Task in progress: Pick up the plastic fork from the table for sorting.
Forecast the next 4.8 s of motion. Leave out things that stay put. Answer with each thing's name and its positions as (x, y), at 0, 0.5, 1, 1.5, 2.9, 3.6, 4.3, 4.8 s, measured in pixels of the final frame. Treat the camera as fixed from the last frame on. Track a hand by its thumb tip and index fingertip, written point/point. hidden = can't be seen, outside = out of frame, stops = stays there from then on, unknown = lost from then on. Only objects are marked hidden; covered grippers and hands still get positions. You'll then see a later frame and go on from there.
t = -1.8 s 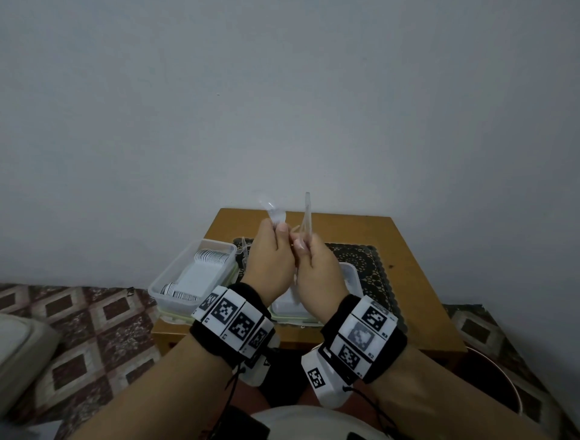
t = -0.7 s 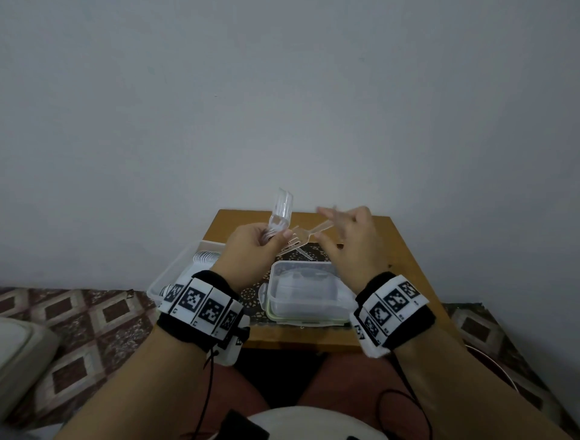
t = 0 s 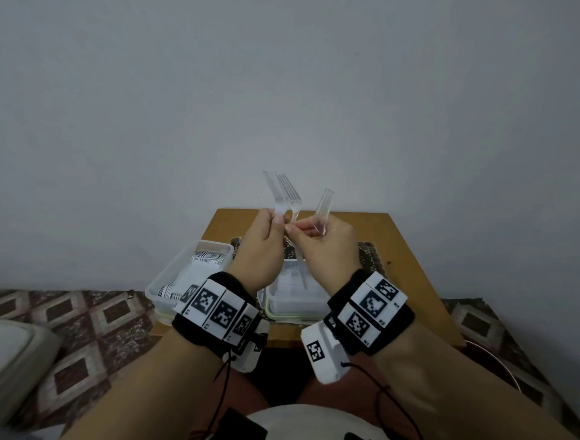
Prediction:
stack of clear plastic forks: (279, 208) (280, 209) (290, 216) (296, 238) (332, 223) (304, 225) (302, 249) (308, 288)
clear plastic fork: (321, 220) (309, 239) (314, 219) hidden hidden hidden hidden hidden
left hand: (277, 212)/(288, 222) (278, 214)/(289, 221) (288, 223)/(298, 233) (302, 232)/(307, 239) (328, 247)/(323, 243) (320, 222)/(320, 232) (300, 232)/(299, 238) (304, 306)/(281, 256)
right hand: (286, 226)/(291, 228) (294, 235)/(286, 223) (314, 215)/(310, 213) (306, 224)/(295, 220) (323, 227)/(320, 240) (308, 241)/(298, 233) (309, 254)/(303, 235) (311, 290)/(300, 282)

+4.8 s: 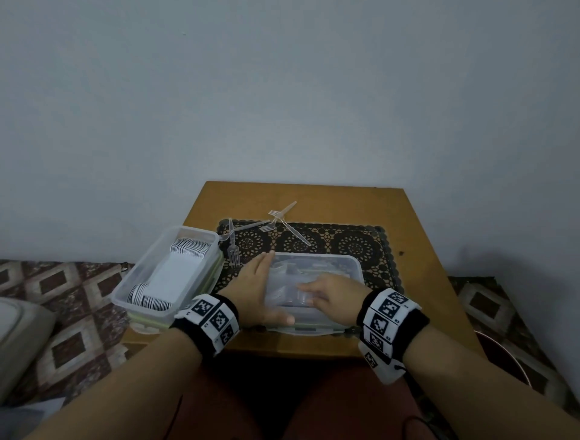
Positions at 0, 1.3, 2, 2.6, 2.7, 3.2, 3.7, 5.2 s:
clear plastic fork: (232, 243) (232, 243) (232, 243) (232, 243) (232, 243) (253, 233) (259, 177) (253, 222)
clear plastic fork: (245, 228) (245, 228) (251, 198) (248, 214) (252, 217) (249, 217) (240, 157) (238, 182)
pair of clear plastic forks: (283, 221) (280, 214) (284, 197) (294, 190) (299, 190) (310, 190) (314, 164) (359, 218)
left hand: (296, 320)/(272, 251) (243, 214)/(248, 214) (244, 207)/(240, 211) (230, 233)/(238, 222) (231, 233)/(239, 218) (234, 221)/(233, 218) (234, 181)/(233, 170) (246, 180)/(264, 184)
right hand: (307, 297)/(294, 284) (280, 226)/(290, 224) (291, 202)/(284, 205) (298, 204)/(303, 202) (303, 205)/(308, 202) (312, 206)/(317, 204) (309, 182)/(313, 183) (336, 205)/(345, 234)

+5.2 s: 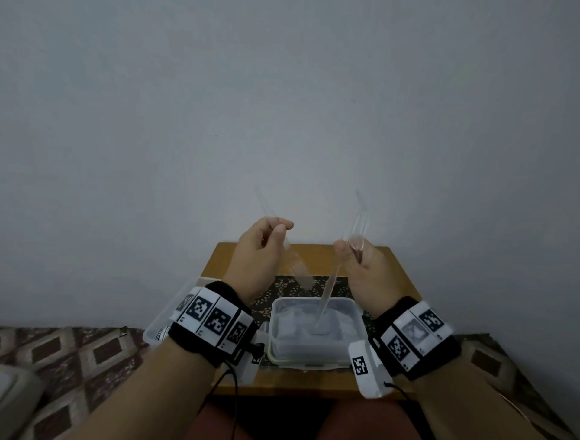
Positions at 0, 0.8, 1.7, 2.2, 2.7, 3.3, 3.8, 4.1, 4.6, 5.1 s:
clear plastic fork: (288, 247) (307, 254) (322, 275) (288, 259) (309, 266) (314, 268) (296, 265) (303, 263) (307, 267) (318, 271)
clear plastic fork: (276, 224) (301, 251) (322, 275) (289, 259) (309, 267) (314, 269) (296, 266) (303, 264) (307, 268) (319, 271)
pair of clear plastic forks: (353, 243) (360, 258) (353, 263) (333, 262) (334, 264) (331, 262) (321, 253) (319, 266) (311, 264) (321, 270)
left hand: (278, 225)/(291, 227) (295, 249)/(287, 235) (312, 273)/(328, 291) (285, 259)/(305, 276) (302, 268)/(322, 284) (309, 272)/(327, 296) (286, 260)/(304, 284) (299, 267)/(313, 286) (307, 273)/(311, 287) (314, 284)/(305, 295)
right hand: (338, 239)/(345, 260) (344, 253)/(346, 269) (322, 254)/(324, 248) (318, 266)/(310, 253) (322, 255)/(317, 264) (323, 256)/(331, 257) (324, 254)/(317, 253) (317, 261)/(310, 258) (315, 269)/(320, 263) (324, 263)/(332, 257)

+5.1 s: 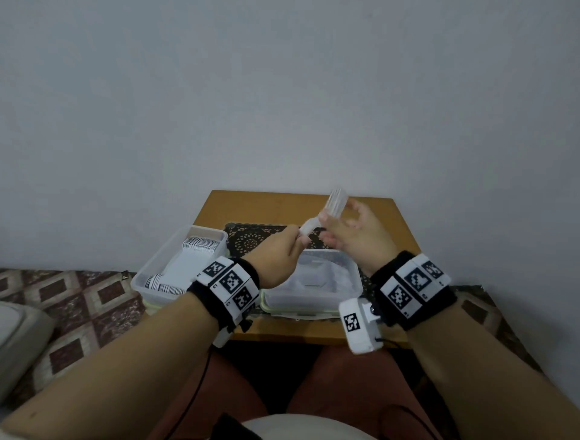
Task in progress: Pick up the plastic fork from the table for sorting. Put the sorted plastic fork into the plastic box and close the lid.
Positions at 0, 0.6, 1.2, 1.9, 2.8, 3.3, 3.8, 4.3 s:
clear plastic fork: (314, 223) (326, 220) hidden hidden hidden hidden hidden hidden
clear plastic fork: (314, 223) (326, 220) hidden hidden hidden hidden hidden hidden
plastic box of clear forks: (312, 281) (312, 281) (312, 281) (311, 278) (314, 221) stops
clear lid with green rim: (304, 315) (304, 315) (304, 315) (304, 315) (304, 315) (304, 315) (306, 285) (313, 206)
left hand: (308, 237)/(298, 248) (311, 260)/(313, 241) (299, 297)/(267, 247) (293, 294)/(265, 248) (297, 238)/(282, 206) (292, 250)/(273, 228) (271, 268)/(267, 256) (275, 197)/(280, 189)
right hand: (320, 214)/(330, 208) (315, 220)/(311, 236) (324, 279)/(305, 268) (340, 264)/(350, 237) (334, 240)/(347, 211) (342, 248)/(353, 242) (355, 268)/(357, 268) (362, 209)/(358, 206)

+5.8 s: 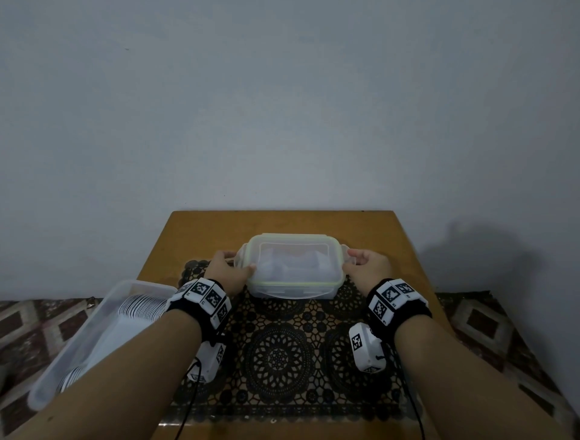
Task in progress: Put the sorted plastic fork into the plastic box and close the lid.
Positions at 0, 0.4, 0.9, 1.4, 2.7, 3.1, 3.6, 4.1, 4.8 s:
plastic box of white spoons: (104, 343) (104, 343) (104, 343) (104, 343) (104, 343) (104, 343) (121, 339) (121, 349) (274, 335)
left hand: (254, 264)/(234, 255) (254, 264)/(238, 251) (254, 264)/(244, 249) (251, 261)/(249, 254) (253, 262)/(248, 251) (254, 263)/(248, 255) (172, 313)/(132, 286) (122, 403)/(65, 342) (229, 378)/(230, 298)
right hand: (342, 264)/(346, 253) (341, 264)/(345, 258) (338, 264)/(339, 268) (322, 268)/(328, 244) (303, 271)/(306, 244) (304, 270)/(314, 227) (227, 297)/(230, 282) (161, 319)/(178, 290) (327, 321)/(328, 283)

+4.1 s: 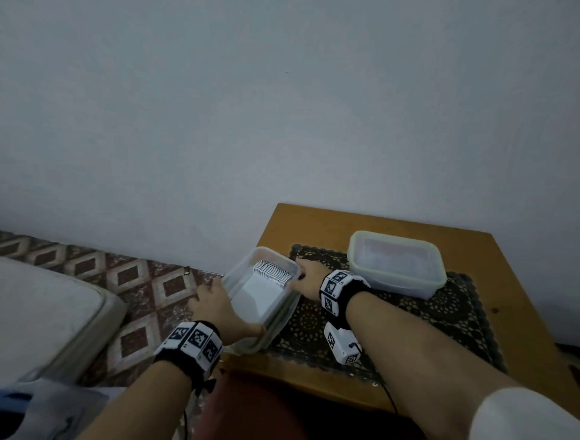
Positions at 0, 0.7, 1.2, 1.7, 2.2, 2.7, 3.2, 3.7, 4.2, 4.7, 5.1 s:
plastic box of white spoons: (256, 295) (387, 310) (396, 330) (399, 334) stops
clear lid with green rim: (272, 325) (272, 325) (272, 325) (255, 297) (394, 251) (416, 291) (401, 320) (400, 320) (399, 322) (402, 310) (402, 313)
left hand: (266, 330)/(220, 280) (352, 332)/(351, 272) (349, 334)/(323, 285) (280, 302)/(281, 290) (351, 230)/(378, 211) (361, 267)/(354, 266) (347, 302)/(341, 296) (347, 304)/(339, 301) (347, 305)/(342, 302) (347, 288)/(341, 282) (348, 294)/(343, 285)
right hand: (287, 280)/(295, 262) (435, 310)/(436, 278) (445, 334)/(446, 299) (447, 332)/(451, 300) (443, 272)/(465, 232) (479, 292)/(474, 308) (465, 323)/(482, 354) (463, 326)/(485, 352) (459, 329)/(471, 347) (464, 316)/(476, 333) (463, 318)/(472, 335)

